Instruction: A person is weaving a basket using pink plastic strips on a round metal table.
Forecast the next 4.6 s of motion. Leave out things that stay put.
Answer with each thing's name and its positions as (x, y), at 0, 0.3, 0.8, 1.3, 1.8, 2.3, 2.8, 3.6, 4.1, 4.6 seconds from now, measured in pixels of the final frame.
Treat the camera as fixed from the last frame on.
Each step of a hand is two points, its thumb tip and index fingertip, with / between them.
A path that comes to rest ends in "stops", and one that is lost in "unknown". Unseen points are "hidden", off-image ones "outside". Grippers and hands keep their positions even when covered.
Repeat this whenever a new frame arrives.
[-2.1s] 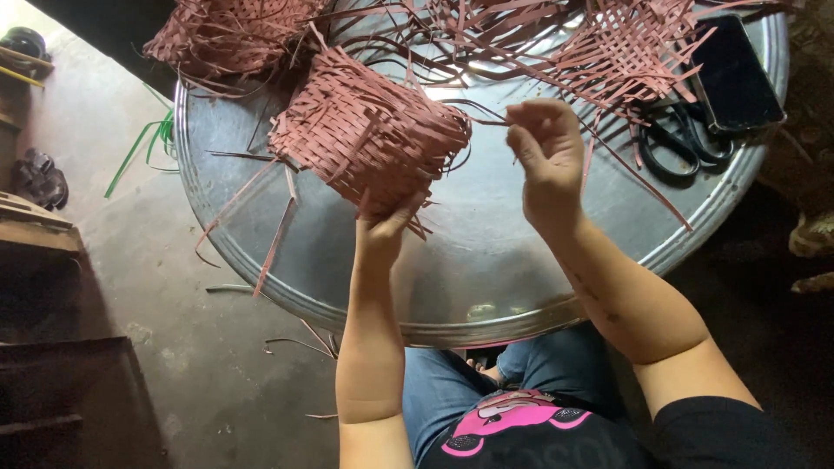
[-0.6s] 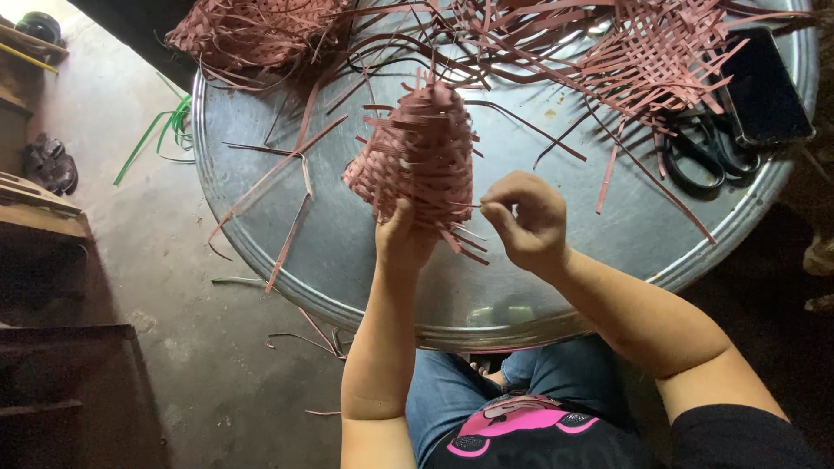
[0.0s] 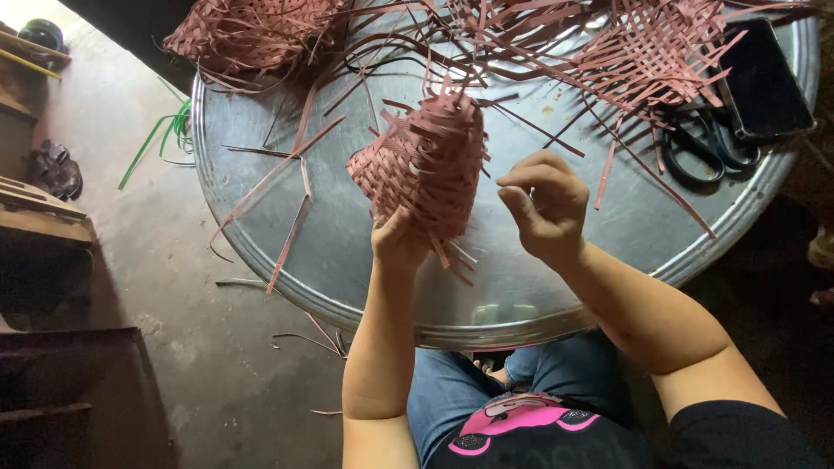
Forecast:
pink woven basket: (422, 167) (430, 153) (420, 145) (393, 155) (390, 136) (389, 187) (466, 93) (433, 142) (389, 119) (408, 126)
left hand: (405, 203)/(413, 172) (434, 218)/(434, 175) (457, 214)/(455, 183) (392, 204)/(380, 163) (404, 198)/(402, 166) (430, 196)/(435, 174) (437, 207)/(443, 194) (414, 197)/(394, 162) (395, 170)/(383, 143) (390, 158)/(382, 136)
right hand: (504, 187)/(499, 182) (486, 206)/(498, 189) (494, 167)/(510, 160) (446, 267)/(452, 222) (465, 198)/(467, 185) (475, 187)/(477, 189) (526, 159)/(529, 166) (474, 200)/(471, 210) (481, 230)/(501, 180) (452, 281)/(462, 194)

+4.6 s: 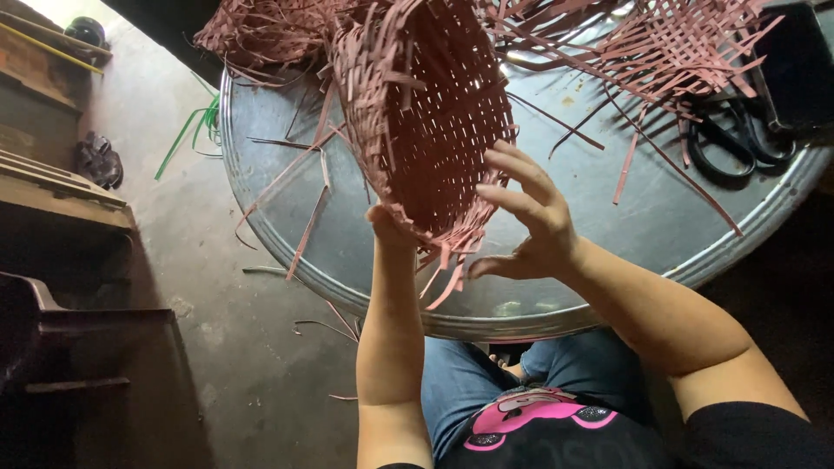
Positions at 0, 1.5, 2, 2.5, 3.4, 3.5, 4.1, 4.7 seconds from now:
pink woven basket: (425, 117) (400, 127) (402, 121) (401, 115) (398, 119) stops
left hand: (406, 150)/(398, 128) (417, 152)/(395, 134) (427, 150)/(395, 135) (430, 158)/(387, 145) (436, 158)/(389, 149) (433, 162)/(387, 155) (430, 164)/(386, 153) (440, 164)/(389, 150)
right hand: (463, 274)/(475, 187) (481, 181)/(476, 166) (485, 179)/(492, 172) (489, 171)/(495, 174) (483, 171)/(491, 176) (495, 178)/(498, 181) (496, 173)/(500, 176) (489, 162)/(493, 169)

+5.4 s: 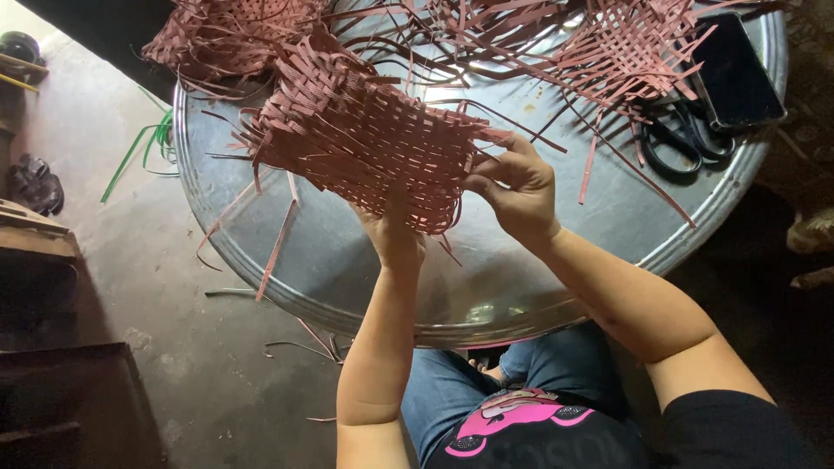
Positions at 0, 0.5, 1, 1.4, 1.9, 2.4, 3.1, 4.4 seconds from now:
left hand: (397, 174)/(356, 160) (388, 171)/(358, 159) (393, 169)/(364, 155) (400, 175)/(363, 159) (414, 184)/(362, 168) (431, 188)/(361, 173) (400, 176)/(355, 159) (395, 174)/(375, 157)
right hand: (464, 178)/(474, 174) (460, 181)/(462, 170) (460, 179)/(465, 181) (464, 186)/(471, 189) (464, 176)/(466, 181) (470, 175)/(470, 181) (467, 183)/(482, 172) (468, 171)/(492, 164)

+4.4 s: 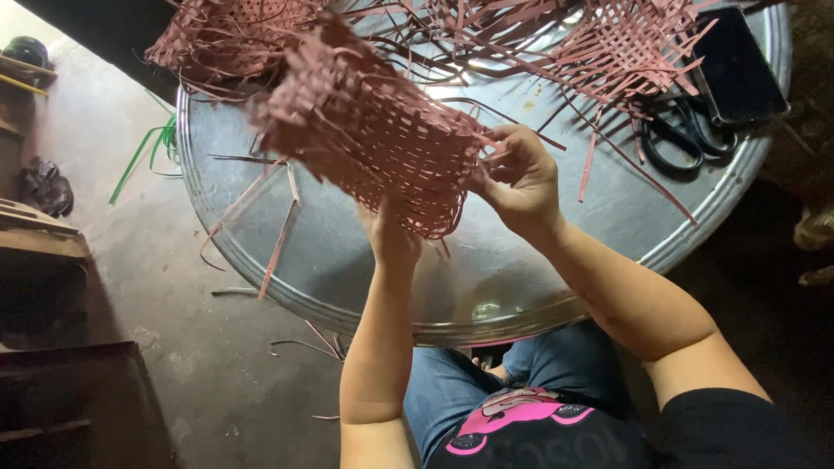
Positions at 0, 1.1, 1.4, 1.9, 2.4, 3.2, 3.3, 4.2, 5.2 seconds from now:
pink woven basket: (369, 130) (367, 123) (383, 124) (371, 119) (360, 120) (379, 122) (378, 122) (371, 124) (384, 123)
left hand: (391, 173)/(372, 156) (392, 168)/(363, 143) (404, 168)/(375, 140) (398, 178)/(361, 149) (402, 176)/(350, 147) (407, 173)/(371, 146) (406, 172)/(372, 145) (399, 175)/(364, 146) (401, 181)/(364, 145)
right hand: (463, 169)/(488, 162) (487, 174)/(489, 176) (496, 158)/(492, 166) (488, 163)/(490, 171) (480, 166)/(482, 172) (487, 173)/(493, 180) (488, 173)/(494, 179) (485, 172)/(485, 169) (496, 190)/(489, 179)

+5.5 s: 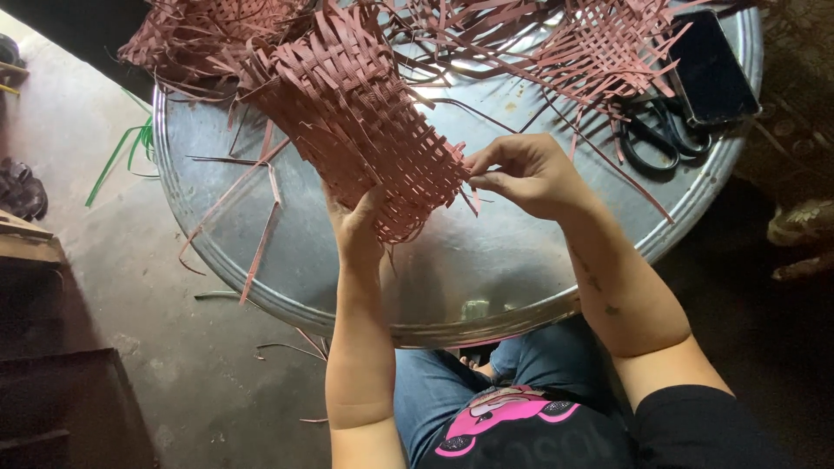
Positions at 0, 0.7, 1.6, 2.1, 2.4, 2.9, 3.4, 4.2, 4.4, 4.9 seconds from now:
left hand: (392, 183)/(340, 146) (399, 188)/(337, 152) (363, 161)/(361, 137) (379, 169)/(344, 144) (388, 177)/(346, 151) (389, 174)/(339, 152) (393, 173)/(344, 152) (399, 176)/(350, 153) (400, 180)/(351, 158) (394, 176)/(343, 149)
right hand: (471, 179)/(471, 173) (470, 163)/(474, 160) (465, 177)/(465, 165) (467, 172)/(458, 162) (458, 180)/(454, 172) (462, 169)/(462, 164) (471, 162)/(473, 172) (463, 166)/(470, 177) (463, 167)/(470, 175) (461, 167)/(463, 165)

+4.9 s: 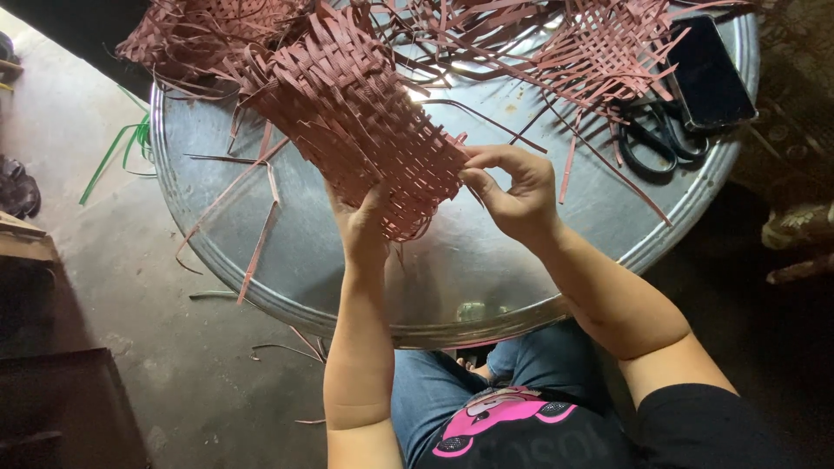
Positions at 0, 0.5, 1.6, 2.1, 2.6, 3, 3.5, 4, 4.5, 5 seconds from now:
left hand: (396, 178)/(345, 150) (393, 173)/(345, 141) (398, 187)/(343, 153) (358, 157)/(351, 139) (371, 164)/(351, 142) (380, 173)/(346, 144) (391, 189)/(330, 159) (389, 192)/(324, 163) (398, 188)/(329, 159) (407, 185)/(335, 154)
right hand: (463, 169)/(466, 167) (467, 173)/(469, 156) (467, 176)/(473, 163) (479, 161)/(477, 155) (463, 195)/(449, 183) (454, 198)/(458, 191) (451, 187)/(453, 175) (456, 179)/(467, 188) (459, 176)/(470, 185) (469, 166)/(475, 178)

